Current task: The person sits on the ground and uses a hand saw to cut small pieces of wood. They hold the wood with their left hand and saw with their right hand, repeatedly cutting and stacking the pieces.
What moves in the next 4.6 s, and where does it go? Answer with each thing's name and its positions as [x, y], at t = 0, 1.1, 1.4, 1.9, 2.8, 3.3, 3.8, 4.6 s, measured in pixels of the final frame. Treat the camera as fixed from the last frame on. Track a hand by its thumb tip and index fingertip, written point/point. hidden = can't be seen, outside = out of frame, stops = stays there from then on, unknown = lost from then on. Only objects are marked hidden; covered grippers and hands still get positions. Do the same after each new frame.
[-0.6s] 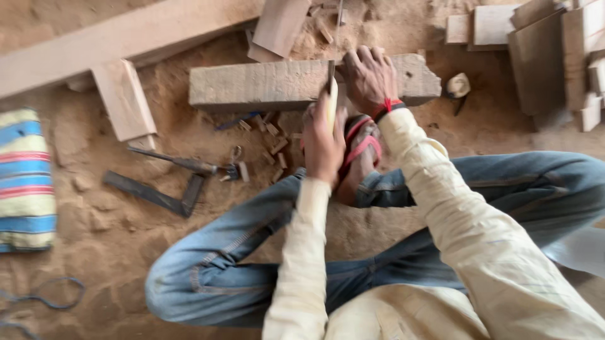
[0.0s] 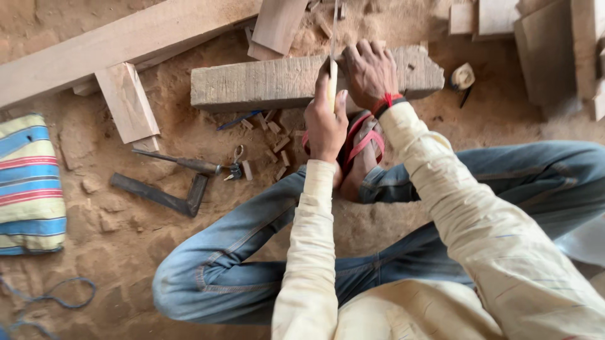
hand saw with pale yellow handle: [335, 24] [325, 193] [336, 41] [327, 119] [336, 29] [333, 68] [323, 177] [328, 102]
small wooden block with tenon: [348, 77] [342, 85] [347, 80] [345, 83] [346, 81] [343, 82] [340, 88] [339, 82]
left hand: [346, 93]/[332, 71] [333, 259]/[323, 239] [344, 105]/[328, 81] [332, 210]/[325, 193] [348, 119]/[334, 95] [342, 143]/[329, 121] [343, 262]/[321, 247] [339, 193]/[322, 168]

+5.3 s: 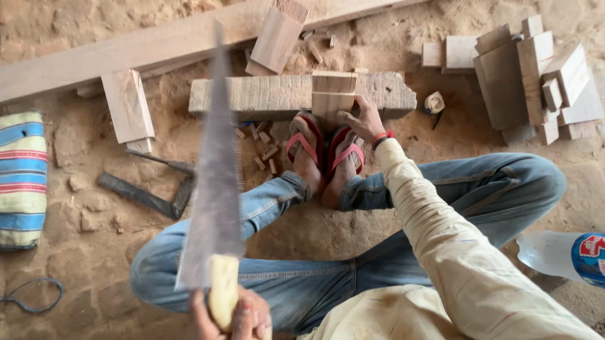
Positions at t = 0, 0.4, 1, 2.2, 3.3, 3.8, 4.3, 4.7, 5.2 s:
hand saw with pale yellow handle: [216, 194] [203, 183] [297, 155] [320, 79] [317, 112] [307, 194] [307, 181] [318, 146] [314, 182]
small wooden block with tenon: [333, 96] [323, 79] [359, 94] [359, 96] [359, 94] [359, 97] [358, 92] stops
left hand: [242, 294]/[218, 277] [236, 293]/[217, 282] [303, 248]/[286, 229] [325, 156]/[315, 144] [321, 188]/[313, 172] [319, 274]/[301, 260] [311, 276]/[293, 250] [324, 205]/[317, 189] [323, 259]/[312, 245]
right hand: [340, 110]/[349, 95] [335, 86]/[335, 63] [336, 101]/[345, 77] [339, 99]/[328, 83] [336, 100]/[328, 85] [336, 100]/[331, 84] [338, 102]/[341, 73] [337, 100]/[345, 80] [333, 109]/[346, 84]

